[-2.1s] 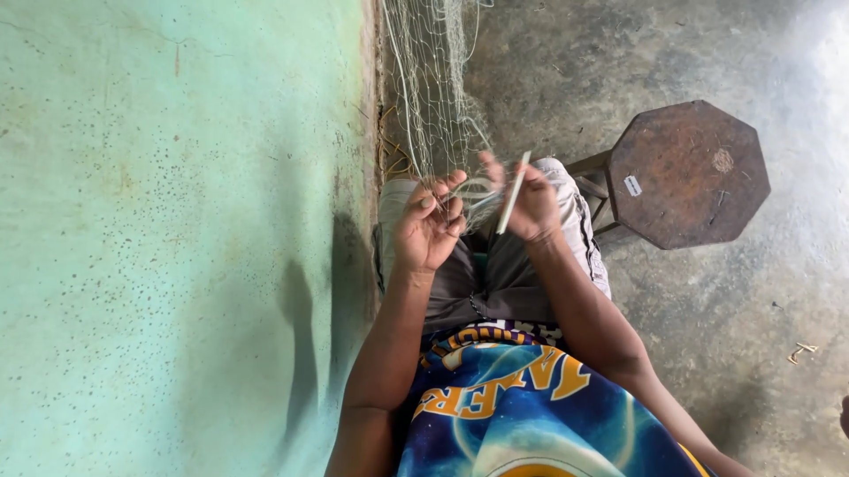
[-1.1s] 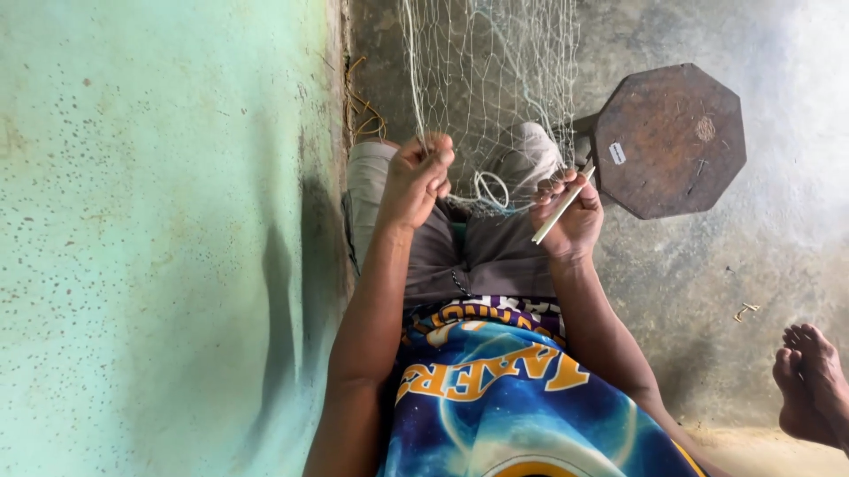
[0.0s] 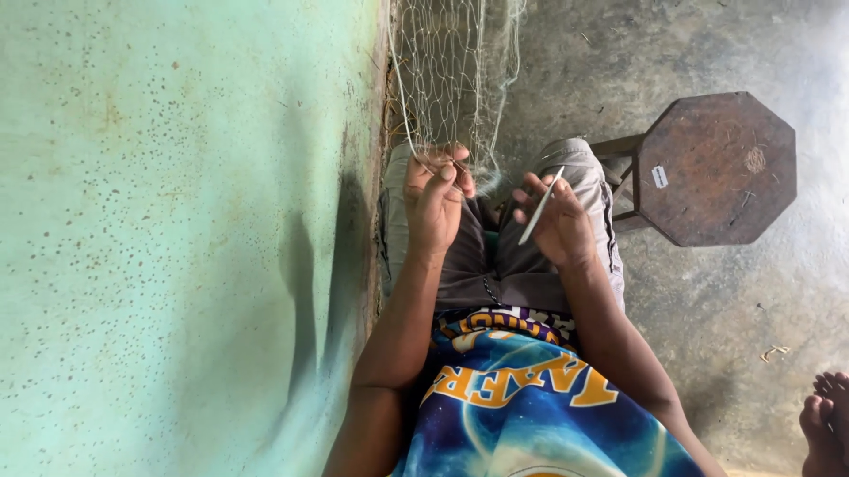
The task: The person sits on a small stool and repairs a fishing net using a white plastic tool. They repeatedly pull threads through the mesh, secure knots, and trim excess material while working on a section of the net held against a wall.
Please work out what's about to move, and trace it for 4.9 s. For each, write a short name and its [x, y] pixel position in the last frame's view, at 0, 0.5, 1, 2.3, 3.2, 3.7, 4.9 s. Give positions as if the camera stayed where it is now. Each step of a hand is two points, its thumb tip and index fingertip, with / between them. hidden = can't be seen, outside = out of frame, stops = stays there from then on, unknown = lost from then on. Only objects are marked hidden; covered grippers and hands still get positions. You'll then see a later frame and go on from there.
white plastic netting needle: [541, 205] [494, 180] [447, 178] [453, 167] [490, 96] [627, 89] [523, 182]
fishing net with white edge cord: [451, 86] [418, 94] [406, 96] [431, 89] [433, 85] [443, 102] [461, 105]
left hand: [451, 168]/[447, 161] [434, 160]/[422, 151] [404, 167]/[399, 164] [434, 168]/[431, 164] [445, 170]/[435, 161] [452, 172]/[443, 159] [468, 164]/[454, 153]
right hand: [557, 183]/[545, 178] [490, 194]/[480, 173] [456, 193]/[458, 176] [448, 187]/[452, 152] [506, 90]/[485, 84] [639, 90]/[627, 77] [479, 188]/[480, 183]

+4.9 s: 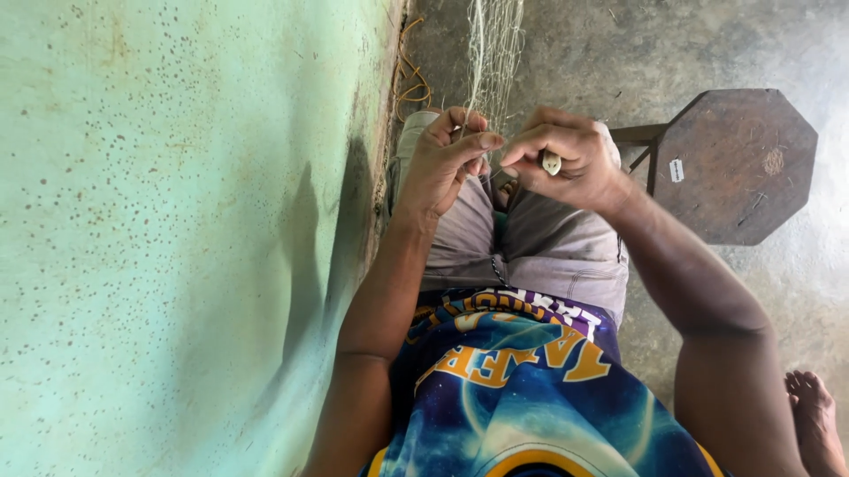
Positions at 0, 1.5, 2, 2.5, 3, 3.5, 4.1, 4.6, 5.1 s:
white plastic netting needle: [550, 163] [605, 157] [488, 163] [481, 152] [492, 143] [495, 108] [516, 117] [619, 95] [557, 113]
fishing net with white edge cord: [494, 73] [458, 50] [460, 52] [456, 55] [455, 55] [455, 51] [436, 51] [428, 59] [430, 57]
left hand: [493, 139]/[479, 125] [459, 134]/[453, 132] [462, 135]/[453, 132] [458, 134]/[451, 133] [453, 132]/[446, 132] [457, 130]/[444, 135] [435, 129]/[427, 135] stops
right hand: [503, 166]/[504, 160] [610, 147]/[591, 127] [488, 168]/[488, 163] [483, 162]/[482, 159] [493, 150]/[492, 148] [497, 115]/[495, 103] [521, 115]/[504, 102] [625, 89]/[604, 86] [538, 126]/[536, 113]

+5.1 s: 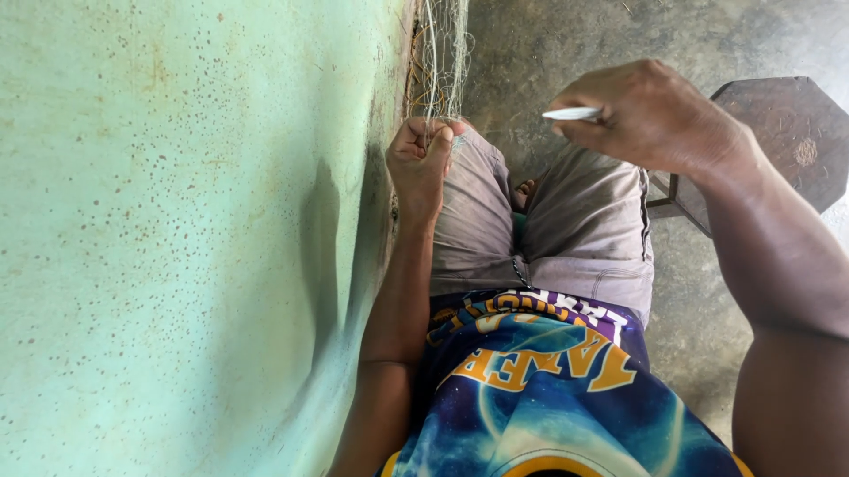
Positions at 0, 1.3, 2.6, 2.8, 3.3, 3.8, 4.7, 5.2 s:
white plastic netting needle: [574, 114] [594, 75] [544, 9] [540, 8] [598, 61] [644, 85] [576, 171] [573, 198]
fishing net with white edge cord: [444, 64] [437, 69] [439, 56] [443, 46] [441, 36] [451, 28] [529, 30] [523, 49]
left hand: [448, 129]/[443, 138] [445, 128]/[440, 135] [449, 144]/[427, 154] [456, 148]/[432, 156] [453, 132]/[428, 153] [465, 137]/[433, 166] [493, 134]/[471, 137] [505, 113]/[484, 120]
right hand: [555, 128]/[553, 114] [593, 53]/[597, 65] [552, 13]/[554, 12] outside [585, 44]/[584, 48] [633, 48]/[624, 51] [583, 144]/[572, 141] [580, 170]/[573, 170]

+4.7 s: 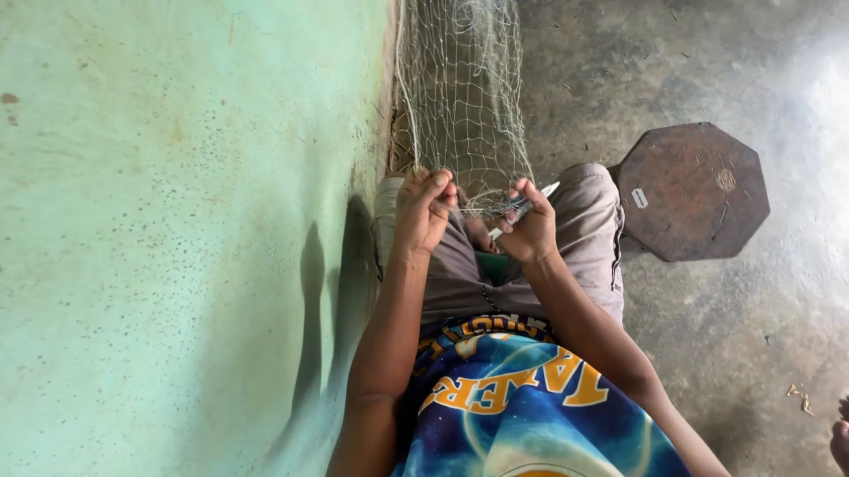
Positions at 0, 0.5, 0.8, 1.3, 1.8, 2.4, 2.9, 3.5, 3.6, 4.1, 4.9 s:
white plastic netting needle: [525, 208] [527, 231] [523, 228] [520, 231] [532, 207] [526, 179] [542, 188] [449, 278] [423, 287] [457, 185] [381, 322]
fishing net with white edge cord: [464, 103] [462, 117] [457, 117] [450, 127] [434, 125] [402, 128] [412, 131] [424, 123] [418, 122] [400, 127] [405, 128]
left hand: [447, 182]/[430, 186] [452, 163]/[436, 170] [448, 167]/[429, 175] [433, 168]/[418, 174] [433, 174]/[417, 175] [402, 184]/[398, 174] [409, 180]/[415, 165] [407, 188]/[415, 204] [406, 192]/[412, 207] [398, 198]/[399, 203] [399, 187]/[400, 196]
right hand: [527, 185]/[517, 184] [529, 207]/[522, 207] [523, 207]/[516, 208] [516, 209]/[508, 210] [512, 193]/[506, 192] [488, 207]/[482, 203] [506, 206]/[499, 202] [433, 275]/[413, 251] [419, 278]/[398, 251] [468, 198]/[450, 183] [404, 314]/[390, 311]

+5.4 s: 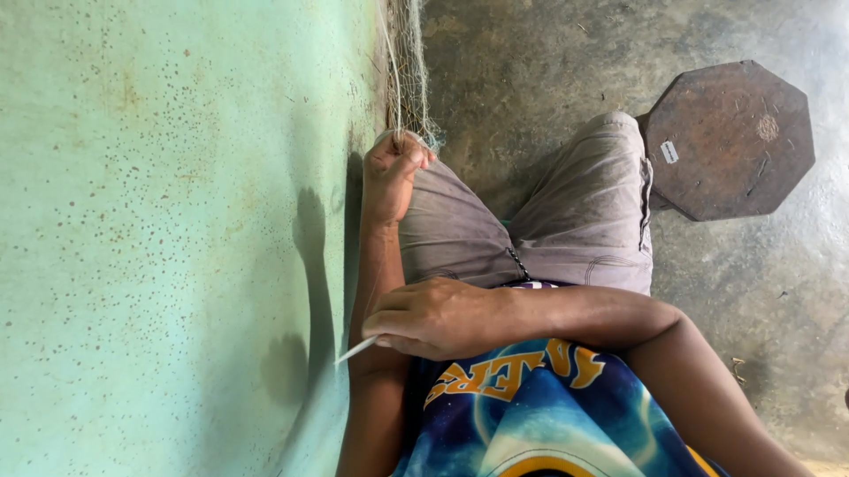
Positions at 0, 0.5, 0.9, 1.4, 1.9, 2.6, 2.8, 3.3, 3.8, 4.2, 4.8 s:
white plastic netting needle: [358, 348] [474, 132] [430, 123] [433, 140] [420, 157] [413, 179] [450, 231] [444, 124] [422, 129] [423, 129] [428, 140]
left hand: [418, 150]/[415, 159] [394, 169]/[393, 175] [409, 170]/[406, 172] [411, 169]/[407, 171] [413, 171]/[410, 177] [419, 170]/[408, 174] [413, 166]/[409, 174] [390, 164]/[393, 169] [392, 164]/[396, 169] [400, 162]/[398, 172] [401, 153]/[402, 165]
right hand: [377, 343]/[374, 335] [496, 128]/[484, 131] [449, 107]/[439, 108] [443, 124]/[435, 127] [436, 139]/[426, 134] [411, 179]/[403, 165] [446, 252]/[439, 246] [453, 136]/[447, 130] [432, 125]/[437, 125] [437, 126]/[439, 120] [436, 137]/[432, 132]

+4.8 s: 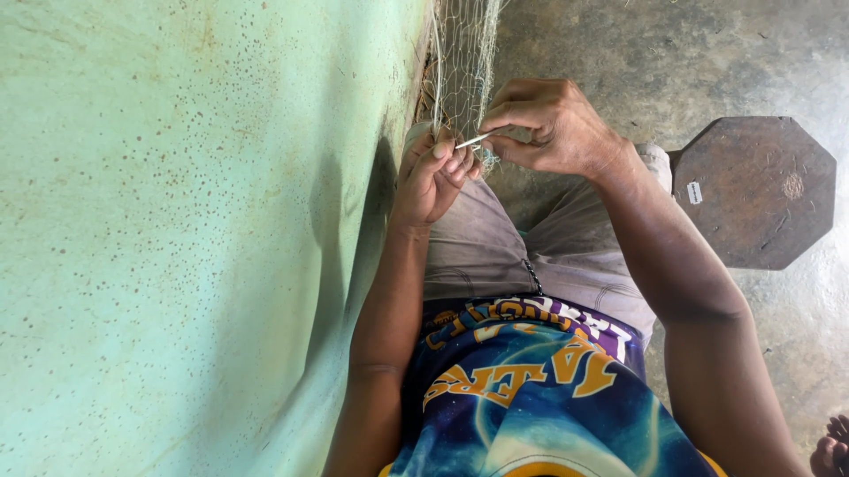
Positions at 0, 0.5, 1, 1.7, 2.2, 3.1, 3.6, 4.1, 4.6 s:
white plastic netting needle: [475, 139] [472, 148] [471, 152] [599, 170] [633, 102] [486, 125] [500, 108] [507, 102] [495, 122]
fishing net with white edge cord: [464, 73] [474, 67] [474, 66] [457, 80] [453, 86] [460, 79] stops
left hand: [447, 147]/[446, 159] [453, 152]/[451, 158] [461, 146]/[454, 149] [446, 151]/[443, 152] [444, 149]/[440, 154] [471, 141]/[451, 160] [464, 140]/[452, 149] stops
right hand: [484, 137]/[482, 132] [480, 149]/[482, 134] [467, 154]/[465, 138] [608, 180]/[588, 165] [624, 108]/[611, 104] [476, 130]/[491, 128] [481, 126]/[478, 125] [467, 139]/[473, 135] [483, 130]/[487, 133]

